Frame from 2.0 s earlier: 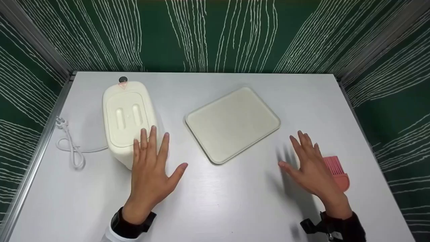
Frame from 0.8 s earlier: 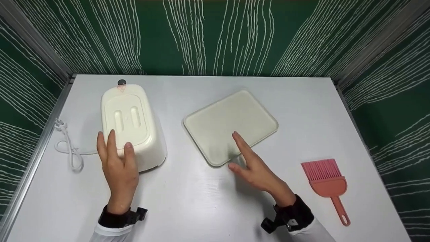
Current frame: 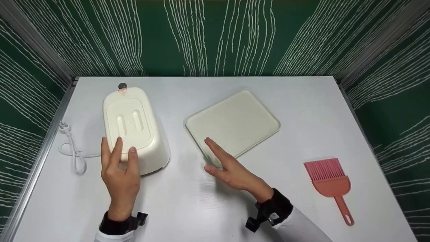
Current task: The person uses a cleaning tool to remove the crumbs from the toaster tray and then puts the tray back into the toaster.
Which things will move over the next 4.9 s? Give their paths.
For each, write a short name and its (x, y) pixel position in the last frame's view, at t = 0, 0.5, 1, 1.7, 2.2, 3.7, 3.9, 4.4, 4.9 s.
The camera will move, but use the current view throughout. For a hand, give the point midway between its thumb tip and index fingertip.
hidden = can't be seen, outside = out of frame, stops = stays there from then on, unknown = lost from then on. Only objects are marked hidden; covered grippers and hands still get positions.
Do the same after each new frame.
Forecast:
cream toaster: (135, 131) (136, 132) (137, 133) (138, 135) (139, 139) (142, 147) stops
left hand: (135, 143) (137, 145) (138, 146) (139, 150) (143, 154) (146, 166) stops
right hand: (214, 151) (183, 148) (179, 154) (183, 157) (185, 161) (190, 171) (190, 177) (182, 188) (177, 186)

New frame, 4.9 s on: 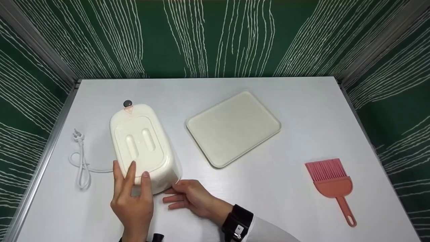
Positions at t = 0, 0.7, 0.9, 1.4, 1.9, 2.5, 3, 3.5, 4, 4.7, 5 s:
metal crumb tray with gray handle: hidden hidden hidden hidden (164, 191) (163, 191) (163, 193) (163, 193) (165, 195) (167, 198) (168, 199)
right hand: (178, 187) (180, 187) (178, 186) (179, 186) (177, 186) (178, 186) (178, 187) (179, 187) (182, 193) (182, 199) (183, 202)

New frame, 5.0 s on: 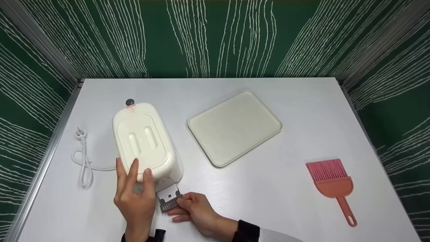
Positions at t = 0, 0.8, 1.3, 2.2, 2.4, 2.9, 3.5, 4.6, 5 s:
metal crumb tray with gray handle: (169, 198) (171, 201) (172, 202) (175, 206) (175, 206) (179, 208) (181, 210) (194, 214) (203, 204)
right hand: (184, 200) (187, 206) (189, 211) (195, 217) (197, 219) (203, 224) (209, 226) (225, 227) (234, 217)

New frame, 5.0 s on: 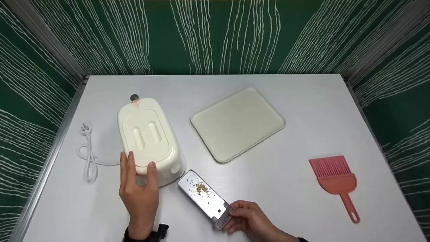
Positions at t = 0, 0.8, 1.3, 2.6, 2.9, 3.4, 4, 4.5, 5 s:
metal crumb tray with gray handle: (206, 199) (228, 162) (230, 154) (218, 148) (218, 145) (222, 142) (223, 137) stops
beige rectangular tray: (237, 124) (237, 124) (237, 124) (237, 124) (237, 124) (238, 125) (238, 124) (239, 127) (241, 133)
left hand: (150, 157) (223, 178) (242, 180) (221, 170) (217, 166) (218, 161) (215, 152) stops
right hand: (236, 211) (253, 183) (251, 177) (246, 171) (248, 160) (240, 161) (239, 161) (244, 164) (254, 172)

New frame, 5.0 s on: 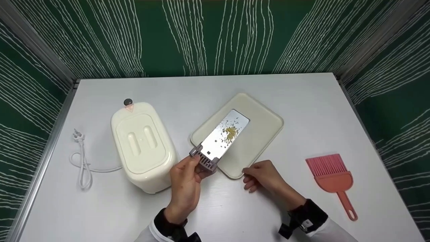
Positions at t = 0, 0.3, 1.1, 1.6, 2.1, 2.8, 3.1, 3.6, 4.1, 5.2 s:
metal crumb tray with gray handle: (220, 140) (221, 140) (223, 142) (223, 142) (221, 141) (222, 141) (224, 143) (227, 146) (230, 146) (232, 152)
beige rectangular tray: (237, 135) (239, 141) (247, 149) (248, 155) (248, 161) (250, 174) (251, 178) (251, 181) stops
right hand: (251, 173) (259, 179) (278, 185) (286, 190) (292, 195) (299, 202) (300, 205) (298, 208) (299, 209) (348, 190)

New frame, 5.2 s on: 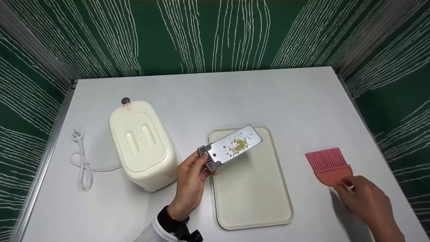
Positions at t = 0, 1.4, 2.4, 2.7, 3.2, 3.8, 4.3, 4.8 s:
metal crumb tray with gray handle: (230, 148) (230, 149) (229, 146) (229, 147) (230, 149) (228, 151) (226, 155) (214, 158)
pink hand brush: (333, 175) (338, 172) (347, 159) (349, 159) (344, 148) (313, 144) (277, 148) (251, 154)
right hand: (347, 184) (364, 184) (383, 156) (386, 154) (384, 147) (351, 137) (312, 139) (284, 143)

